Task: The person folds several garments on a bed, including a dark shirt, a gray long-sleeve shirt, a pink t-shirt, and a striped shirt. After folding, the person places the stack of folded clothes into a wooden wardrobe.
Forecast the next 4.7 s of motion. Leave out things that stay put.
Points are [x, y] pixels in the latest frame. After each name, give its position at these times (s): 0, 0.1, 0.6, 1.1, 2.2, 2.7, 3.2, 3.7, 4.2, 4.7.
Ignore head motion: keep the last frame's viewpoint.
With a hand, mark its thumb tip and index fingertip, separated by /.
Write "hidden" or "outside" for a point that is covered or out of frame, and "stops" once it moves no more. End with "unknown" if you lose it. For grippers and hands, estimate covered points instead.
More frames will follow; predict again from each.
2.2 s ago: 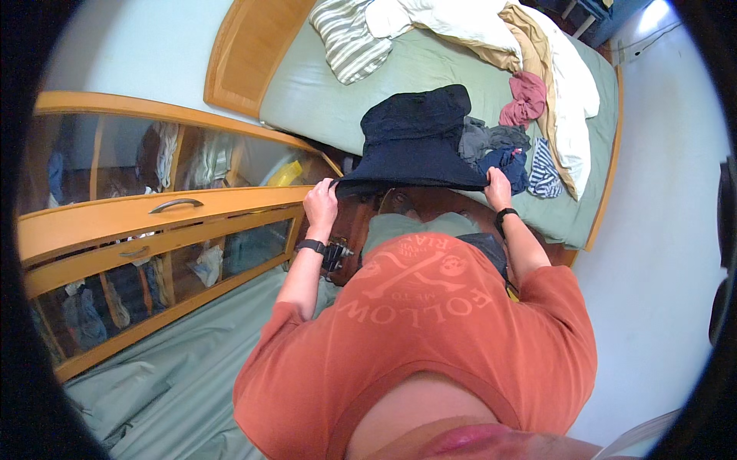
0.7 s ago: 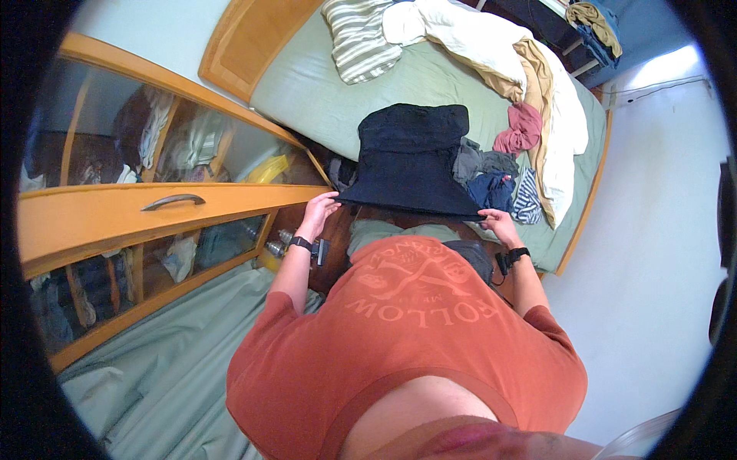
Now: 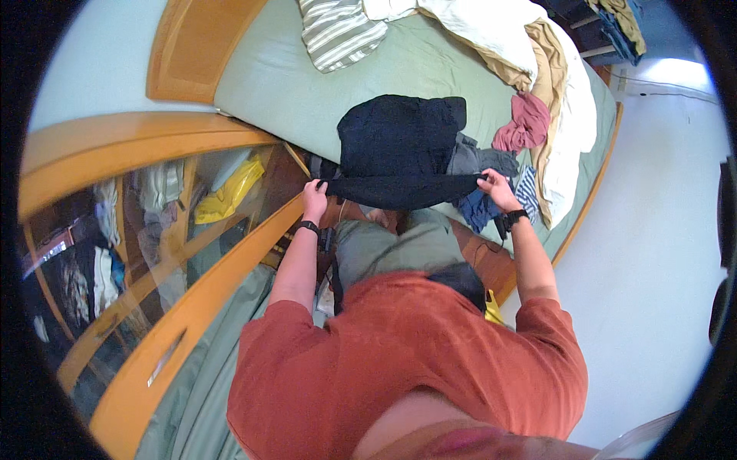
dark navy-black shirt: [397, 155] [400, 150] [400, 147] [401, 151] [385, 145] [360, 145] [383, 113] [418, 138] [411, 158] [380, 173]
left hand: [326, 184]/[322, 183] [329, 164]/[324, 164] [331, 113]/[331, 113] [343, 118]/[337, 126] [381, 161]/[368, 139] [371, 198]/[358, 162] [387, 220]/[379, 206] [357, 223]/[367, 171] [331, 204]/[358, 191] [334, 199]/[347, 182]
right hand: [476, 181]/[478, 176] [474, 153]/[477, 151] [468, 108]/[470, 106] [457, 127]/[459, 134] [391, 151]/[393, 143] [371, 145]/[365, 144] [415, 107]/[385, 98] [485, 120]/[441, 113] [486, 136]/[451, 127] [433, 133]/[406, 138]

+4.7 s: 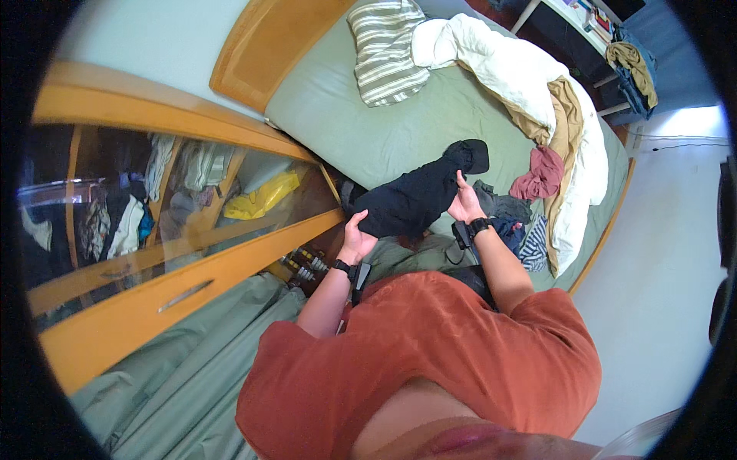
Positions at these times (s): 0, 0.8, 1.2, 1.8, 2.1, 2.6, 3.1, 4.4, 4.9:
dark navy-black shirt: [408, 200] [405, 160] stops
black cap with neck flap: [468, 156] [468, 156] [468, 156] [481, 166] [401, 230] [252, 323] [266, 344] [136, 234] [131, 114]
left hand: [366, 211]/[380, 200] [366, 202]/[358, 199] [363, 229]/[354, 223] [388, 220]/[389, 204] [372, 255]/[367, 236] [271, 309]/[276, 306] [282, 346]/[274, 321] [234, 304]/[238, 295] [233, 329]/[233, 323]
right hand: [459, 168]/[436, 170] [455, 184]/[455, 187] [466, 172]/[461, 173] [492, 154]/[491, 152] [399, 210]/[393, 213] [295, 347]/[285, 346] [283, 335]/[266, 308] [149, 226]/[139, 208] [117, 95]/[118, 86]

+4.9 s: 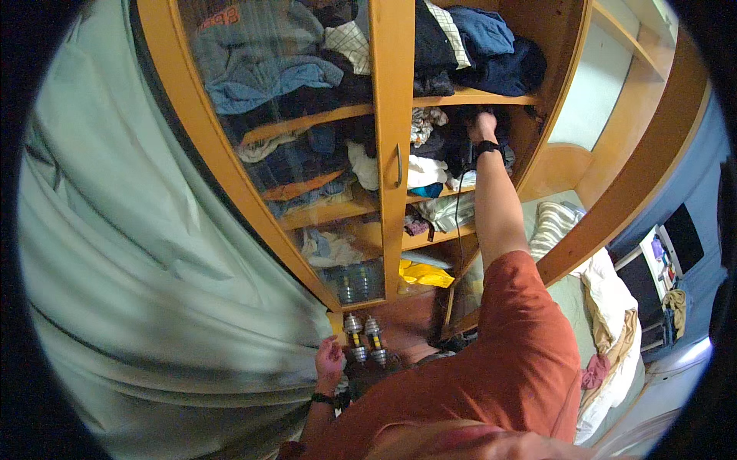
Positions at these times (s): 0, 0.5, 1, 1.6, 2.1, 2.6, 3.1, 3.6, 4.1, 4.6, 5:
navy blue garment with red print: [548, 408] [548, 408] [548, 408] [548, 408] [548, 408] [548, 408] [540, 407] [542, 407] [569, 432] outside [575, 455]
left hand: [328, 341]/[333, 336] [354, 317]/[361, 312] [448, 333]/[454, 331] [521, 388]/[521, 386] [505, 366]/[503, 362] [444, 353]/[441, 356] [475, 361]/[472, 360] [482, 370]/[478, 369] [477, 355]/[476, 357] [498, 344]/[495, 345] [487, 355]/[485, 355]
right hand: [481, 104]/[478, 98] [461, 196]/[462, 190] [520, 366]/[523, 357] [546, 438]/[551, 432] [551, 420]/[554, 415] [539, 409]/[537, 411] [552, 406]/[550, 409] [561, 406]/[556, 408] [588, 446]/[586, 443] outside [569, 403]/[565, 404]

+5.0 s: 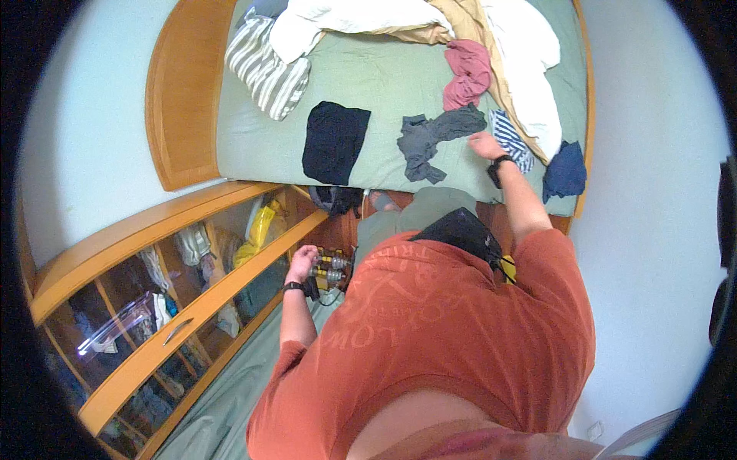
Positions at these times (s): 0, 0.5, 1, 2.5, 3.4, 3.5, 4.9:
gray long-sleeve shirt: [428, 136] [428, 138] [382, 131] [311, 181] [351, 213] [351, 213] [321, 186]
left hand: [315, 250]/[317, 249] [310, 293]/[310, 291] [300, 218]/[300, 214] [310, 179]/[303, 152] [368, 191]/[377, 188] [369, 193]/[379, 189] [317, 188]/[310, 161]
right hand: [471, 143]/[472, 143] [419, 147]/[423, 152] [388, 97]/[390, 109] [292, 167]/[275, 134] [263, 133]/[244, 115] [261, 138]/[238, 126] [331, 185]/[328, 172]

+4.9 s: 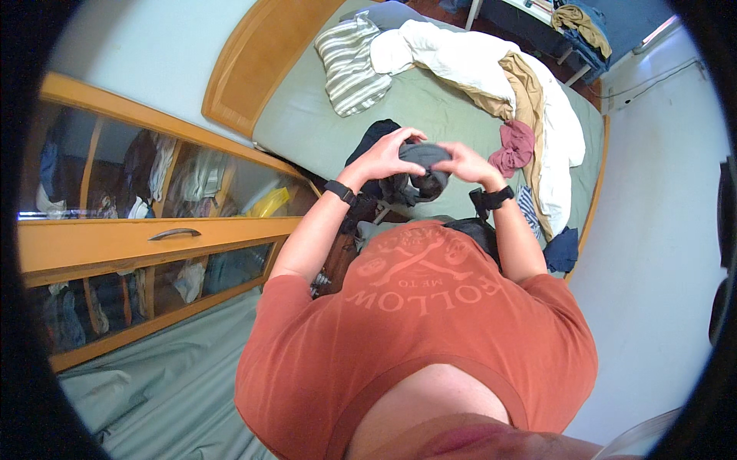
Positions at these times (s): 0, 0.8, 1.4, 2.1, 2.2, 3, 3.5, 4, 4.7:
gray long-sleeve shirt: [419, 168] [453, 145] [427, 172] [446, 161] [453, 159] [461, 157] [451, 168] [430, 180] [406, 162]
left hand: [420, 167]/[423, 143] [390, 139]/[394, 140] [425, 151]/[422, 151] [422, 166]/[412, 152] [422, 169]/[416, 154] [424, 136]/[423, 140] [432, 142]/[434, 146] [424, 156]/[410, 158] [370, 135]/[357, 136]
right hand: [433, 170]/[429, 161] [541, 114]/[532, 108] [426, 157]/[435, 149] [480, 132]/[475, 138] [492, 129]/[488, 133] [517, 133]/[503, 118] [489, 145]/[476, 145] [425, 151]/[412, 140] [470, 123]/[468, 117]

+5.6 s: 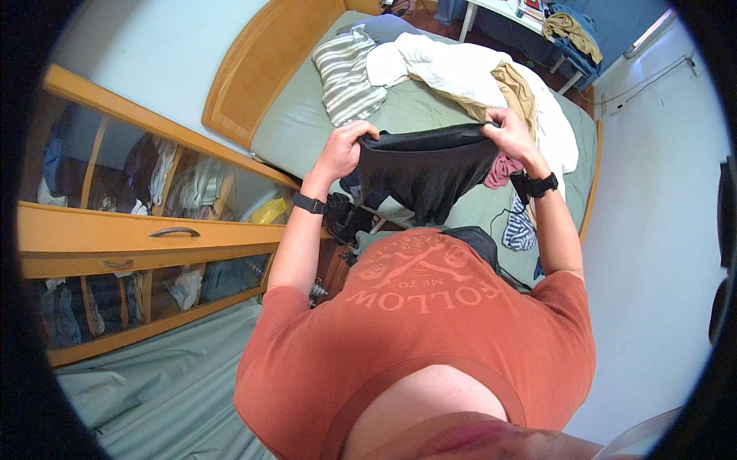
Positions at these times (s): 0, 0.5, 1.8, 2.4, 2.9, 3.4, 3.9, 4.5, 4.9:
gray long-sleeve shirt: [421, 168] [426, 153] [416, 151] [425, 148] [425, 156] [433, 144] [436, 165] [414, 230] [426, 219]
left hand: [357, 142]/[375, 135] [361, 146]/[375, 143] [329, 117]/[334, 110] [356, 153]/[338, 135] [315, 127]/[327, 112] [308, 113]/[310, 118] [304, 135]/[292, 146] [313, 223]/[311, 208] [353, 175]/[348, 175]
right hand: [484, 126]/[496, 131] [506, 97]/[505, 97] [506, 123]/[504, 114] [505, 132]/[507, 133] [538, 143]/[530, 131] [560, 135]/[551, 131] [560, 179]/[562, 188] [531, 296]/[527, 297] [520, 248]/[516, 249]

